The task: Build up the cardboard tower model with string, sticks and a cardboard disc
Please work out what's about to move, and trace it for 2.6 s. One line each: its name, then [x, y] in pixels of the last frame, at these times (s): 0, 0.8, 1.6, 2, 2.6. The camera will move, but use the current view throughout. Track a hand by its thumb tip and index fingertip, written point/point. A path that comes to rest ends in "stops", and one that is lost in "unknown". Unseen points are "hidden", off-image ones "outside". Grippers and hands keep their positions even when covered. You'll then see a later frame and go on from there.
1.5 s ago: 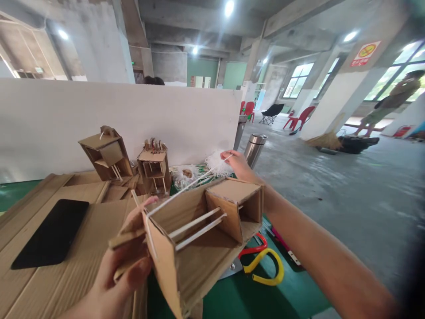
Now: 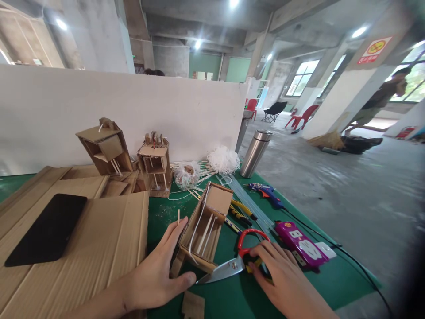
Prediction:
scissors with red and yellow handles: [238, 264] [245, 269] [244, 273] stops
small notched cardboard piece: [193, 306] [193, 306] outside outside [180, 274]
short wooden stick: [178, 217] [173, 216] [171, 219] [173, 222] [177, 233]
left hand: [189, 273]/[184, 219] [177, 237]/[182, 230] [177, 242]/[181, 231] [174, 242]/[182, 236] [171, 254]/[171, 262]
right hand: [253, 264]/[248, 262] [258, 274]/[247, 260] outside [217, 305]/[206, 312] [224, 281]/[222, 277]

